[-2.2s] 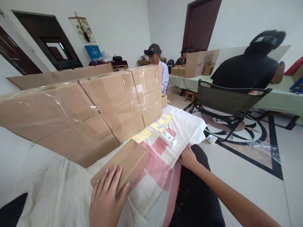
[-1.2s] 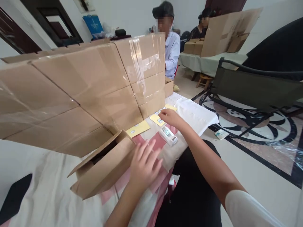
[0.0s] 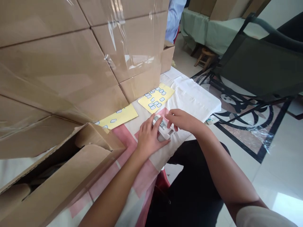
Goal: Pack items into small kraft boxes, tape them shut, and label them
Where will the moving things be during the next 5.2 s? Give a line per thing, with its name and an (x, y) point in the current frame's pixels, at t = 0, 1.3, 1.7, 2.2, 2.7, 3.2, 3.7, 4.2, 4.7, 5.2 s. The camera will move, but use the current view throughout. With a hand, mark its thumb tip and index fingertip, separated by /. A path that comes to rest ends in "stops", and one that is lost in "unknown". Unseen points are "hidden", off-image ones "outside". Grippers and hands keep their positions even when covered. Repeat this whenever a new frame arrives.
right hand: (166, 118)/(169, 122) (163, 121)/(166, 122) (162, 121)/(165, 122) (159, 119)/(162, 119) (159, 118)/(161, 119) (167, 119)/(170, 120) (164, 119)/(167, 120) (163, 118)/(166, 120) (161, 118)/(163, 118) (167, 121)/(166, 120)

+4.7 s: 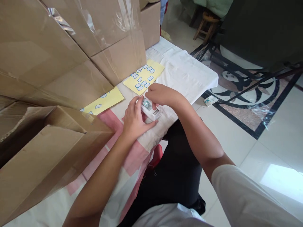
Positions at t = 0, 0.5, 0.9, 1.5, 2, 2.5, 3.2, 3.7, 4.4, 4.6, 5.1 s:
white tape dispenser: (150, 109) (150, 108) (148, 108) (144, 107) stops
left hand: (156, 121)/(143, 96) (155, 121)/(147, 98) (155, 120)/(141, 95) (152, 118)/(135, 95) stops
right hand: (147, 98)/(150, 98) (153, 99)/(152, 99) (151, 102)/(151, 98) (152, 104)/(150, 103) (154, 106)/(153, 104) (156, 108)/(157, 105) (158, 109)/(161, 108) (159, 110)/(156, 112) (153, 112)/(167, 114) (155, 113)/(160, 119) (156, 112)/(161, 119)

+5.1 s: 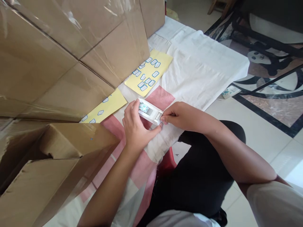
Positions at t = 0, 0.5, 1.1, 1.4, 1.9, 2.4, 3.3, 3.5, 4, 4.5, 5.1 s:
strip of clear tape: hidden hidden hidden hidden hidden (162, 120) (164, 117) (165, 114) (151, 116) (85, 184) hidden
left hand: (159, 124)/(139, 99) (161, 123)/(138, 98) (161, 123)/(140, 99) (161, 123)/(140, 99) (162, 123)/(140, 99) (159, 123)/(144, 101) (158, 122)/(143, 101) (159, 122)/(141, 100) (149, 123)/(132, 102) unknown
right hand: (163, 119)/(170, 127) (161, 119)/(167, 128) (161, 118)/(164, 128) (162, 119)/(165, 128) (161, 119)/(166, 127) (160, 119)/(166, 127) (166, 118)/(172, 124) (164, 115)/(170, 124) (150, 115)/(149, 124) (91, 178)/(98, 186) unknown

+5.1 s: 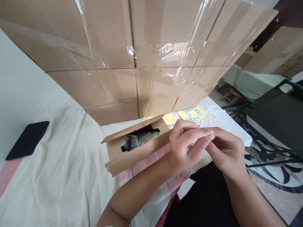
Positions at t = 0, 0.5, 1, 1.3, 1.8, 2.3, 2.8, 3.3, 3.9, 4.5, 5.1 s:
small kraft box: (137, 145) (129, 144) (140, 144) (141, 143) (139, 146) (139, 148) (138, 147) (139, 148) (142, 142) stops
strip of clear tape: (208, 136) hidden (94, 128) (112, 143) (114, 148) (114, 147) (115, 147) hidden hidden hidden hidden
right hand: (199, 139)/(196, 131) (145, 142)/(134, 128) (142, 150)/(135, 130) (142, 150)/(136, 131) (144, 153)/(139, 133) (143, 151)/(139, 132) (146, 156)/(141, 137) (146, 153)/(142, 136) (197, 126)/(192, 115) (206, 116)/(201, 116) (194, 120)/(193, 121)

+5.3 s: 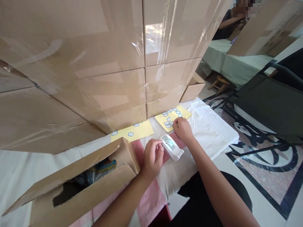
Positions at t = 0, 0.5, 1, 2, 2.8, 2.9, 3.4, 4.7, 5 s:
small kraft box: (80, 184) (80, 184) (80, 184) (80, 184) (79, 198) (78, 198) (69, 208) (65, 215) (68, 214)
blue-bordered white label sticker: hidden (175, 121) (155, 136) (135, 152) (129, 167) (129, 168) (123, 181) (118, 198) (117, 199)
left hand: (161, 147)/(163, 144) (161, 147)/(164, 144) (169, 159)/(173, 160) (186, 192)/(186, 195) stops
right hand: (175, 123)/(174, 124) (177, 121)/(174, 123) (161, 131)/(161, 135) (135, 150)/(137, 151) (129, 164)/(121, 152) (128, 165)/(122, 154) (123, 179)/(123, 169) (114, 194)/(123, 178) (113, 194)/(124, 177)

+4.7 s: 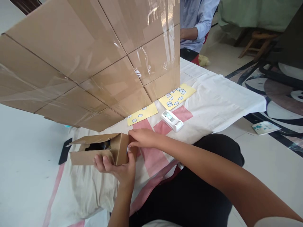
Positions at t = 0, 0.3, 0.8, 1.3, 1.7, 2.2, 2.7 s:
small kraft box: (101, 150) (102, 150) (103, 150) (110, 144) (114, 142) (114, 144) (121, 142)
blue-bordered white label sticker: (129, 149) (128, 150) (128, 150) (134, 143) hidden hidden hidden
left hand: (131, 150)/(106, 156) (130, 151)/(104, 157) (130, 151)/(107, 157) (136, 146)/(113, 149) (150, 146)/(135, 140) (116, 155)/(104, 149) (112, 156)/(105, 147)
right hand: (127, 148)/(133, 140) (126, 148)/(133, 140) (126, 148)/(133, 140) (135, 141)/(141, 135) (138, 131)/(135, 119) (132, 132)/(121, 110) (131, 139)/(125, 126)

